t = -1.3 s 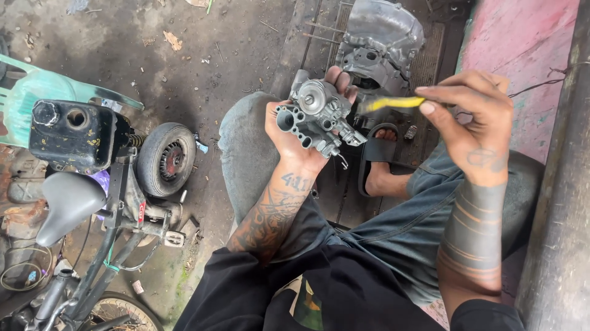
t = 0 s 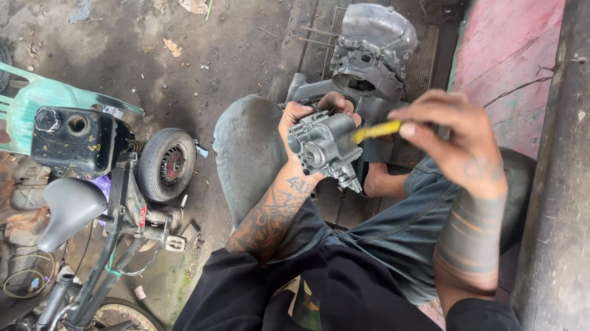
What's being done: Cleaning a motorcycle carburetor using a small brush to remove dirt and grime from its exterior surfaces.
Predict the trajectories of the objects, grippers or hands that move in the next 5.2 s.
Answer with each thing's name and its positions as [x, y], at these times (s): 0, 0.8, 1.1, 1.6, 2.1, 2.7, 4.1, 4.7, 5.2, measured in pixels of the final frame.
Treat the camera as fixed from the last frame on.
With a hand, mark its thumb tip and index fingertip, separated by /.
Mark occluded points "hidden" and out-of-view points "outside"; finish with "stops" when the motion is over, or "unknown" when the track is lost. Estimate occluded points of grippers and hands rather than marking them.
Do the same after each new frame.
silver metal carburetor: [325, 147] [339, 160] [351, 164] [350, 158] [349, 162] [344, 159] [388, 158] [311, 95] [355, 113]
small yellow-handled brush: [392, 127] [399, 156] [400, 155] [401, 141] [403, 137] [385, 125] [417, 130] [346, 126] [411, 123]
left hand: [304, 107]/[336, 102] [320, 131]/[339, 102] [337, 149]/[344, 103] [341, 153]/[334, 97] [341, 162]/[331, 102] [331, 178]/[308, 149] [380, 115]/[407, 127] [272, 84]/[305, 72] [330, 86]/[362, 89]
right hand: [397, 133]/[391, 116] [412, 159]/[402, 145] [418, 157]/[405, 142] [413, 147]/[404, 131] [418, 144]/[409, 125] [384, 148]/[357, 107] [392, 173]/[386, 142] [364, 142]/[347, 114] [418, 126]/[393, 118]

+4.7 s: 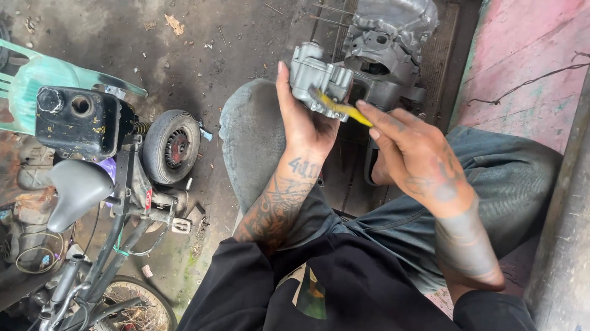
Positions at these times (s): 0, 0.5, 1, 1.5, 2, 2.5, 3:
silver metal carburetor: [320, 81] [367, 101] [370, 101] [358, 95] [355, 96] [331, 93] [325, 99]
small yellow-handled brush: [360, 116] [430, 114] [453, 98] [431, 118] [430, 108] [404, 112] [420, 99]
left hand: [279, 68]/[314, 56] [342, 72]/[375, 75] [350, 70]/[377, 73] [330, 68]/[360, 67] [326, 68]/[358, 66] [300, 74]/[334, 64] [294, 77]/[336, 70]
right hand: [378, 134]/[361, 103] [437, 117]/[410, 108] [460, 102]/[436, 88] [442, 118]/[425, 105] [435, 113]/[422, 96] [413, 117]/[401, 99] [427, 102]/[421, 84]

